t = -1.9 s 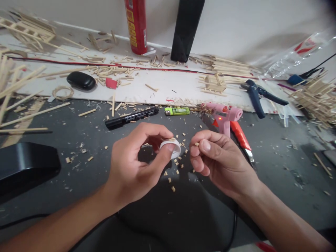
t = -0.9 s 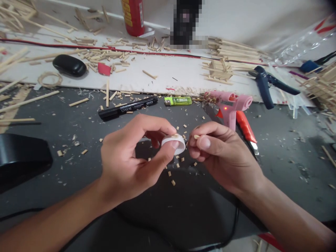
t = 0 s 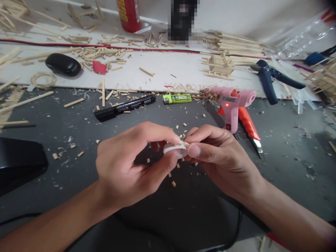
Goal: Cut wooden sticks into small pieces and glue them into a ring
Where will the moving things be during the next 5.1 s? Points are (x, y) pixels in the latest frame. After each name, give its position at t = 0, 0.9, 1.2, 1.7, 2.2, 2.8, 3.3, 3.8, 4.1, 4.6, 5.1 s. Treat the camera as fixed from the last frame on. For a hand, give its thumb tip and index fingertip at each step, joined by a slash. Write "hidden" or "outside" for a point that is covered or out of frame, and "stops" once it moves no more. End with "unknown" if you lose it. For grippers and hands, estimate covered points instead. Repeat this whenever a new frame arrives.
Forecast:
white plastic bottle cap: (175, 150) (175, 150) (175, 148) (178, 151) (180, 152) (178, 151) (176, 153) (178, 153) (179, 155) (182, 156) (165, 134)
small cut wooden piece: (186, 144) (184, 144) (183, 141) (185, 144) (185, 145) (184, 145) (181, 146) (183, 146) (183, 147) (184, 149) (168, 126)
left hand: (180, 148)/(180, 144) (180, 146)/(180, 143) (183, 145)/(178, 138) (181, 144)/(180, 142) (179, 145)/(179, 144) (180, 146)/(178, 145) (178, 147)/(182, 140) (180, 149)/(179, 146) (180, 150)/(181, 152) (182, 150)/(181, 156) (170, 131)/(162, 118)
right hand: (184, 149)/(193, 145) (182, 151)/(188, 142) (183, 153)/(188, 140) (183, 154)/(189, 145) (179, 155)/(185, 147) (180, 160)/(184, 147) (179, 155)/(185, 153) (180, 152)/(185, 153) (181, 154)/(185, 155) (181, 155)/(185, 155) (198, 137)/(227, 158)

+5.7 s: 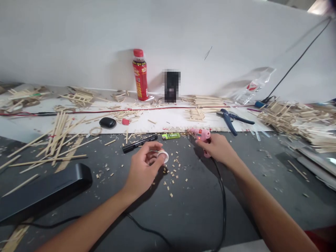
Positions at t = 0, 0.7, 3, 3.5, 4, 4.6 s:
white plastic bottle cap: (163, 157) (164, 157) (169, 162) (166, 159) (160, 155) (158, 154)
pink hot glue gun: (202, 135) (217, 127) (207, 165) (212, 151) (207, 149) (201, 147)
left hand: (166, 153)/(162, 148) (166, 154)/(162, 149) (168, 157)/(167, 155) (166, 155)/(165, 154) (160, 150)/(157, 150) (158, 149)/(155, 150)
right hand: (199, 140)/(206, 149) (205, 134)/(208, 140) (192, 176)/(200, 177) (197, 154)/(201, 156) unknown

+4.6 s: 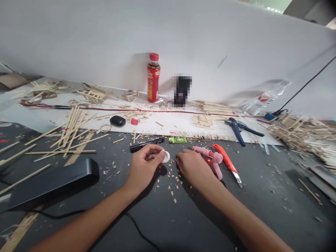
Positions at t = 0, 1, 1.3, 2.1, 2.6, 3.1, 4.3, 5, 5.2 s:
white plastic bottle cap: (165, 157) (166, 157) (167, 157) (174, 171) (175, 171) (175, 172) (177, 174) (172, 167) (169, 163)
small cut wooden piece: hidden hidden hidden (184, 166) (180, 167) (179, 168) (180, 171) (176, 162) hidden
left hand: (167, 152)/(162, 153) (168, 153)/(165, 153) (168, 153)/(165, 151) (171, 166)/(174, 164) (172, 167)/(175, 167) (175, 169)/(178, 169) (176, 172)/(179, 170) (172, 163)/(172, 161) (169, 159)/(168, 151)
right hand: (172, 164)/(173, 156) (179, 159)/(180, 165) (183, 159)/(182, 164) (178, 173)/(184, 170) (175, 174)/(181, 172) (174, 174)/(180, 172) (177, 170)/(183, 176) (190, 158)/(190, 159) (217, 148)/(220, 154)

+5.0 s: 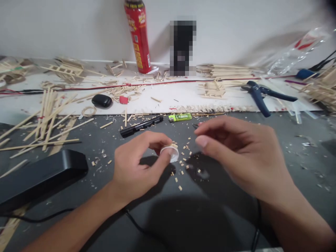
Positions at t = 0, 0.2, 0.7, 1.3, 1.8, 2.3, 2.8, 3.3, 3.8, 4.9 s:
white plastic bottle cap: (170, 153) (166, 147) (170, 147) (177, 152) (180, 152) (181, 154) (181, 153) (174, 144) (173, 144) (172, 146)
pink hot glue gun: (223, 133) (223, 133) (219, 132) (233, 152) (235, 155) (241, 156) (232, 152) (223, 137) stops
left hand: (169, 147)/(169, 145) (165, 142)/(162, 132) (173, 142)/(171, 136) (180, 145)/(180, 143) (181, 147)/(181, 144) (180, 148)/(182, 146) (180, 146)/(180, 145) (174, 141)/(174, 138) stops
right hand: (195, 139)/(195, 140) (238, 120)/(242, 129) (215, 145)/(223, 151) (214, 160)/(211, 159) (215, 167)/(214, 167) (223, 168)/(223, 161) (212, 159)/(214, 160) (241, 140)/(247, 131) (195, 153)/(191, 156) (188, 154)/(188, 159)

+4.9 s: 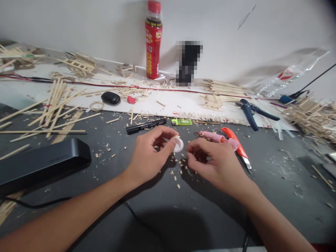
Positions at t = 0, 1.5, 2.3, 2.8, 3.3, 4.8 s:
white plastic bottle cap: (177, 145) (184, 159) stops
left hand: (179, 140)/(178, 138) (184, 153)/(187, 156) (185, 154)/(188, 154) (181, 149)/(185, 152) (182, 150)/(187, 152) (185, 154)/(188, 153)

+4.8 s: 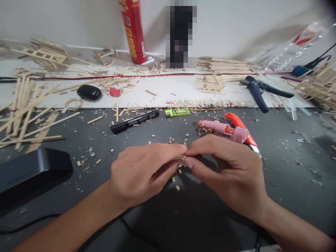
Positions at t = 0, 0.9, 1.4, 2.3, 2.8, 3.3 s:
white plastic bottle cap: (180, 161) (180, 162) (179, 162) (168, 148) (169, 148) (172, 146)
pink hot glue gun: (226, 131) (226, 131) (226, 131) (226, 131) (233, 132) (226, 147)
left hand: (179, 155)/(183, 154) (176, 154)/(185, 161) (177, 153)/(181, 156) (167, 141)/(170, 140) (172, 142)/(170, 134) (175, 139)/(173, 140)
right hand: (186, 157)/(183, 161) (186, 155)/(183, 159) (186, 147)/(190, 159) (263, 109)/(263, 126) (213, 142)/(205, 129) (210, 159)/(208, 162)

